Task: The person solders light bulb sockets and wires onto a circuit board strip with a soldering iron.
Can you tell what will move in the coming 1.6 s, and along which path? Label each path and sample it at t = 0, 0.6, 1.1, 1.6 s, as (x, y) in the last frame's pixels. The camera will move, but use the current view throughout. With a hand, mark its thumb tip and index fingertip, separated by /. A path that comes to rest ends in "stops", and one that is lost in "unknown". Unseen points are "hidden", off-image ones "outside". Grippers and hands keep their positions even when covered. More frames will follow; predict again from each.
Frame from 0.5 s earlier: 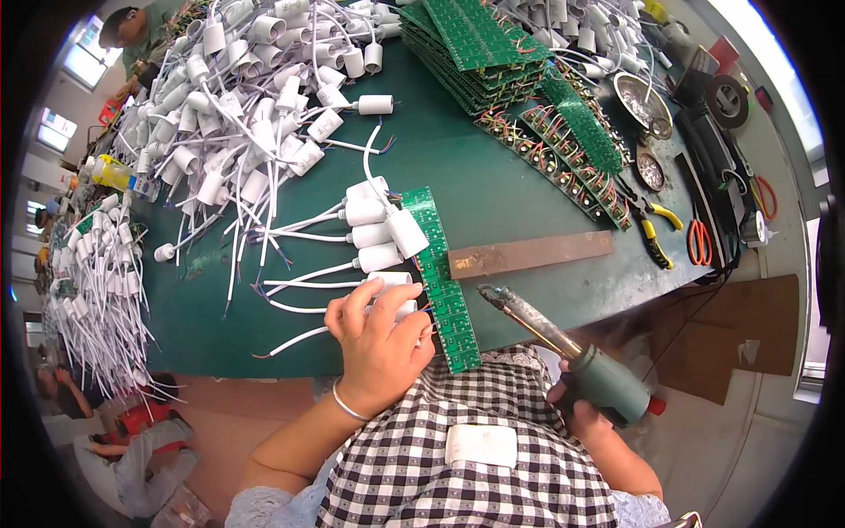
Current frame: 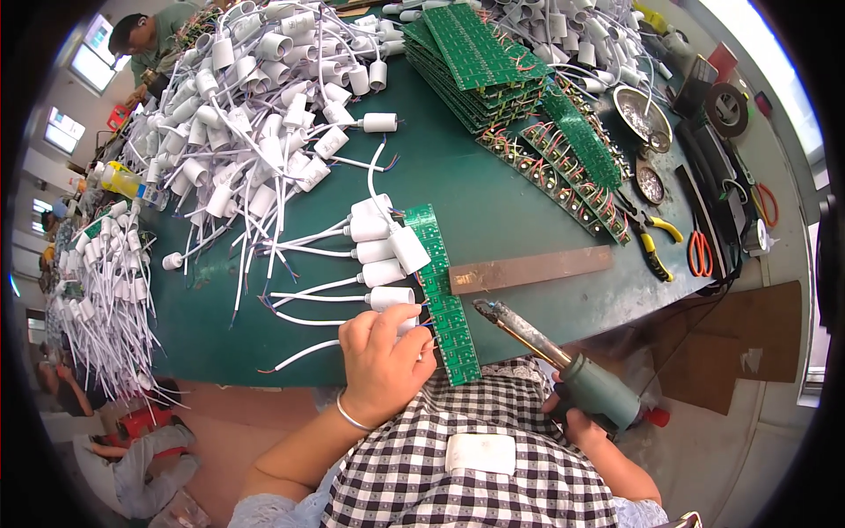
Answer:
soldering iron with green handle: (576, 371) (587, 357) (598, 360) (579, 370)
white bulb socket with cable: (407, 325) (398, 327) (406, 307) (408, 304)
left hand: (419, 347)/(422, 341) (362, 336)/(361, 319) (339, 281)/(359, 255) (418, 352)/(425, 334)
right hand: (567, 418)/(557, 369) (580, 406)/(566, 366) (586, 408)/(581, 364) (571, 415)/(559, 371)

